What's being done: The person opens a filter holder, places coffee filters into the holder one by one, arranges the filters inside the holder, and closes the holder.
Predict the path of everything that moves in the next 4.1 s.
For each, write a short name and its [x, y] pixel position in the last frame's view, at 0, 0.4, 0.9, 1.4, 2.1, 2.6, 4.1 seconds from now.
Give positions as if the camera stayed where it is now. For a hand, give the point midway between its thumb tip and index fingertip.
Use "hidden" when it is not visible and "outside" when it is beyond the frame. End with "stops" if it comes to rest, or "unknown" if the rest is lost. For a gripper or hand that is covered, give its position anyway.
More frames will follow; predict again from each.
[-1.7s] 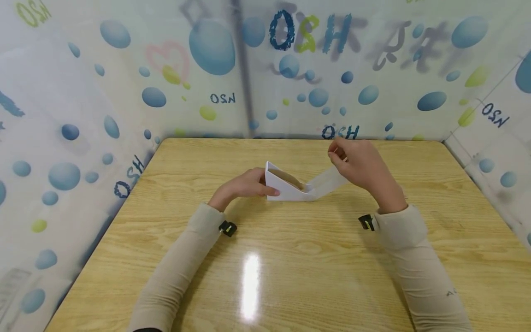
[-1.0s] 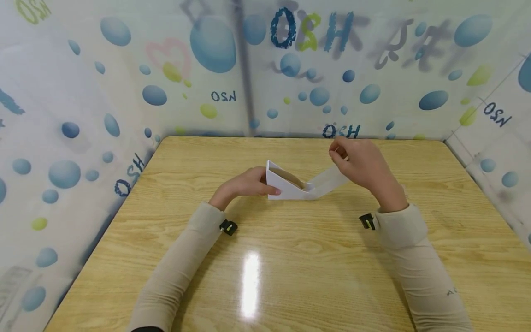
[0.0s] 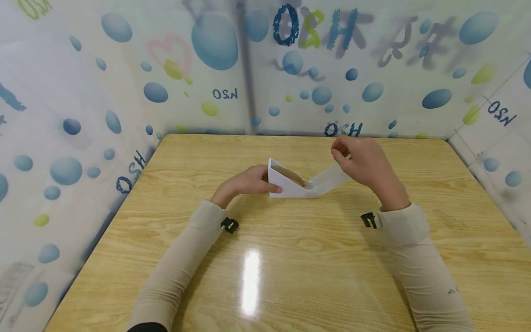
right hand: [329, 153] [333, 150] [352, 141] [377, 147] [381, 173] [381, 179] [391, 171]

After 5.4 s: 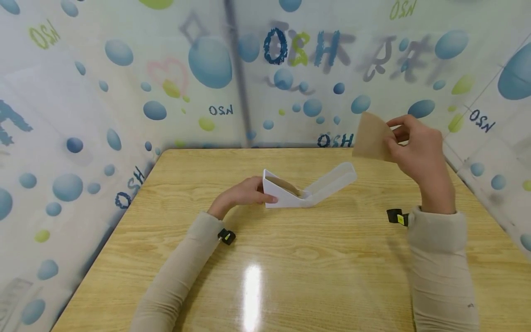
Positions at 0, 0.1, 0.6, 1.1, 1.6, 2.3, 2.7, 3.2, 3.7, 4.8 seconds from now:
brown paper coffee filter: [373, 139] [371, 140] [368, 140] [365, 136] [356, 136] [341, 142] [339, 144] [337, 145] [333, 148] [326, 153]
right hand: [383, 132] [382, 132] [377, 135] [375, 134] [367, 135] [353, 141] [350, 143] [347, 144] [343, 146] [336, 150]

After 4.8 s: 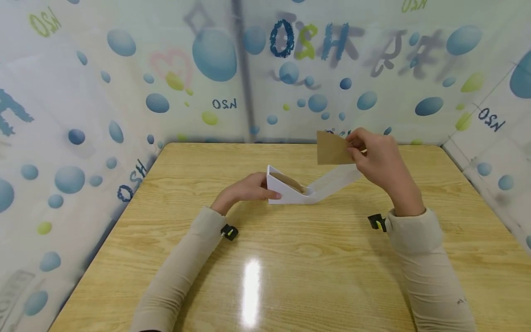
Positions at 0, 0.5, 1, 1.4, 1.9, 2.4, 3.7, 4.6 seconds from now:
brown paper coffee filter: [334, 149] [331, 150] [327, 153] [326, 153] [324, 156] [323, 156] [321, 156] [304, 167]
right hand: [343, 146] [341, 147] [337, 149] [337, 149] [334, 151] [333, 152] [330, 153] [312, 161]

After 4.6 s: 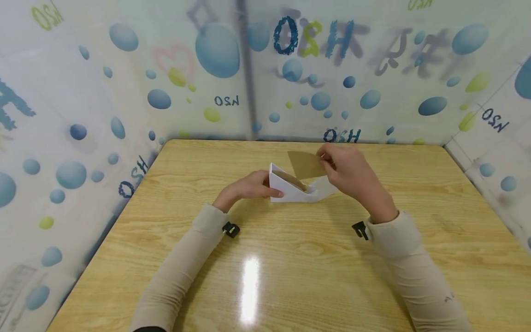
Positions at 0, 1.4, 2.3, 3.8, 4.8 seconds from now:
brown paper coffee filter: [307, 165] [293, 178] [292, 179] stops
right hand: [315, 160] [297, 174] [295, 177] [293, 182] [290, 184]

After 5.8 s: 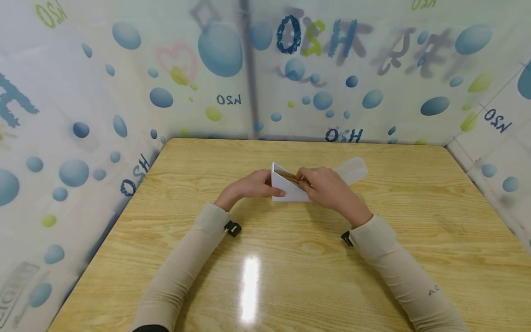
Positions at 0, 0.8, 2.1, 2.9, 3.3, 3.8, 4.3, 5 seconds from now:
right hand: [293, 182] [295, 180] [303, 172] [335, 153] [348, 150] [354, 156] [356, 163] [354, 169]

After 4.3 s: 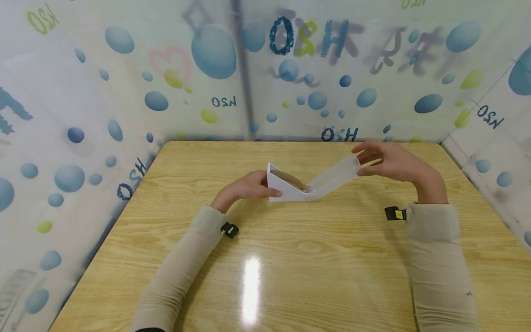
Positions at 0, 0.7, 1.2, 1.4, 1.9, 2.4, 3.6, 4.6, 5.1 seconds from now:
translucent hinged filter holder lid: [334, 176] [337, 176] [336, 175] [335, 175] [332, 174] [329, 172] [325, 172] [321, 171] [321, 171]
right hand: [351, 162] [349, 168] [346, 166] [344, 165] [339, 163] [331, 165] [321, 170] [314, 173] [311, 174]

